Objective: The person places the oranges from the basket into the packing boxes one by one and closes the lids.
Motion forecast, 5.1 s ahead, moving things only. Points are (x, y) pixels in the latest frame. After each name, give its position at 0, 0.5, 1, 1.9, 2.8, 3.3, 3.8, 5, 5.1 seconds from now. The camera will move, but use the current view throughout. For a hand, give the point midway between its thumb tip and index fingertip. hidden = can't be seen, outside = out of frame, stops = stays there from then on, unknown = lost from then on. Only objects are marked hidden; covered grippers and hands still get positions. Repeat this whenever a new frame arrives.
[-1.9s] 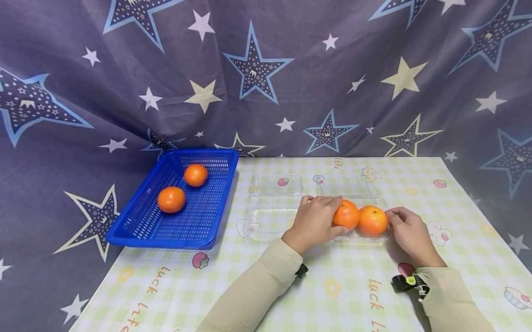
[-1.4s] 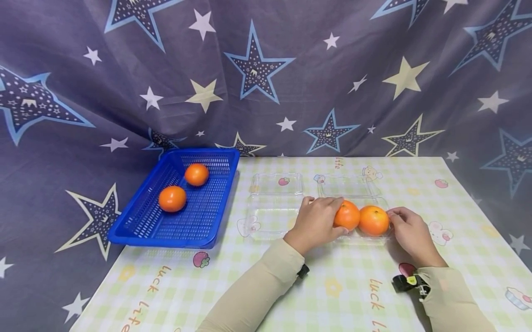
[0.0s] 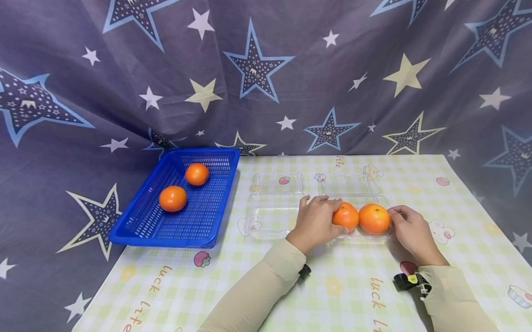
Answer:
left hand: (338, 215) (337, 213) (336, 209) (321, 188) (324, 200) (324, 199) (322, 195) (320, 188) (320, 189)
right hand: (381, 209) (381, 210) (383, 209) (380, 193) (375, 197) (375, 197) (375, 197) (385, 190) (386, 190)

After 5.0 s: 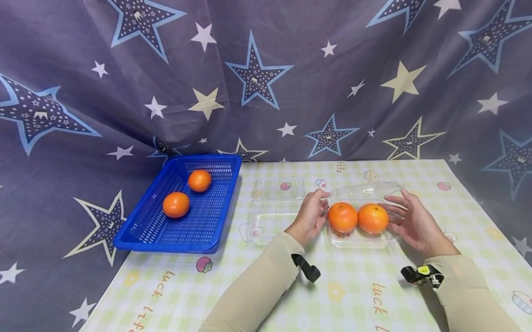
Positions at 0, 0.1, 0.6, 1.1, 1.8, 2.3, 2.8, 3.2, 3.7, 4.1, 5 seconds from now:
left hand: (320, 192) (320, 193) (322, 200) (324, 201) (322, 211) (325, 219) (327, 221) (330, 228) (332, 233) stops
right hand: (385, 193) (385, 194) (384, 194) (384, 199) (384, 210) (385, 219) (387, 224) (392, 234) (394, 240) stops

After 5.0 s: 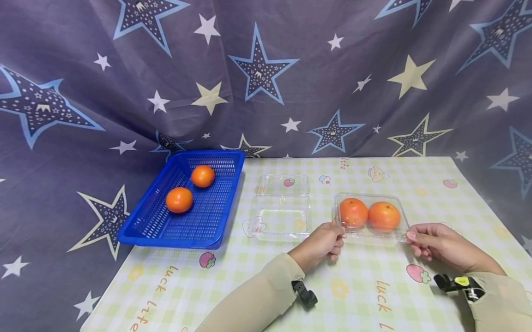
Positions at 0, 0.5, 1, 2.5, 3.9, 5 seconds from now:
orange: (353, 213) (353, 213) (353, 213) (352, 213) (368, 210) (368, 210)
clear plastic clamshell box: (371, 219) (370, 219) (370, 218) (370, 218) (385, 215) (386, 215)
left hand: (337, 231) (337, 232) (337, 232) (337, 232) (310, 228) (258, 211)
right hand: (401, 240) (401, 240) (401, 239) (401, 237) (414, 233) (385, 191)

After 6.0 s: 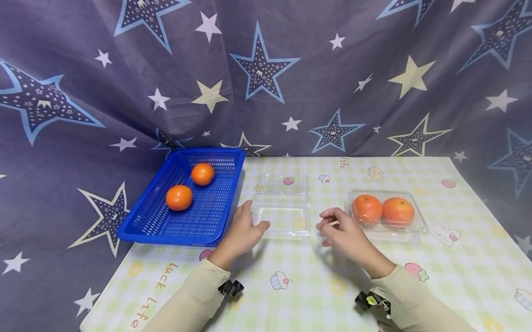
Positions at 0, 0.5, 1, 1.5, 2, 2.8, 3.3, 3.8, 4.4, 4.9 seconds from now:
clear plastic clamshell box: (282, 206) (284, 205) (293, 205) stops
left hand: (252, 209) (251, 211) (260, 213) (263, 212) (263, 207) (238, 178) (223, 169) (215, 163) (212, 166) (210, 175)

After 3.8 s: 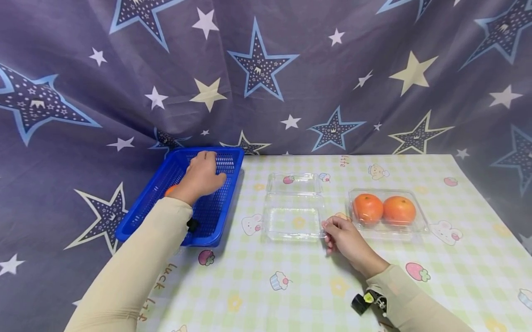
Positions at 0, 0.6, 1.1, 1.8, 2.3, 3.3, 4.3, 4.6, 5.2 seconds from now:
orange: hidden hidden hidden (205, 171) (206, 172) (209, 181) (207, 164) (208, 162) (216, 153)
left hand: (213, 163) (210, 165) (208, 174) (204, 173) (202, 172) (208, 180) (206, 164) (208, 161) (215, 151)

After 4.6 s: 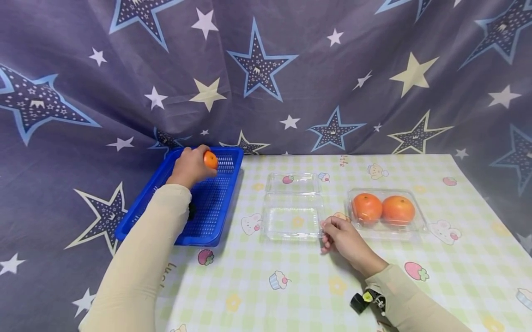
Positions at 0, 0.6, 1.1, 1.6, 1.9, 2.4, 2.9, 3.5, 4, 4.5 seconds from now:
orange: (208, 161) (215, 153) (218, 151) (223, 153) (228, 156) (235, 162) (245, 161) (259, 171) (277, 181) (293, 196)
left hand: (208, 161) (214, 151) (221, 147) (227, 147) (232, 149) (240, 153) (241, 155) (257, 165) (276, 176) (291, 194)

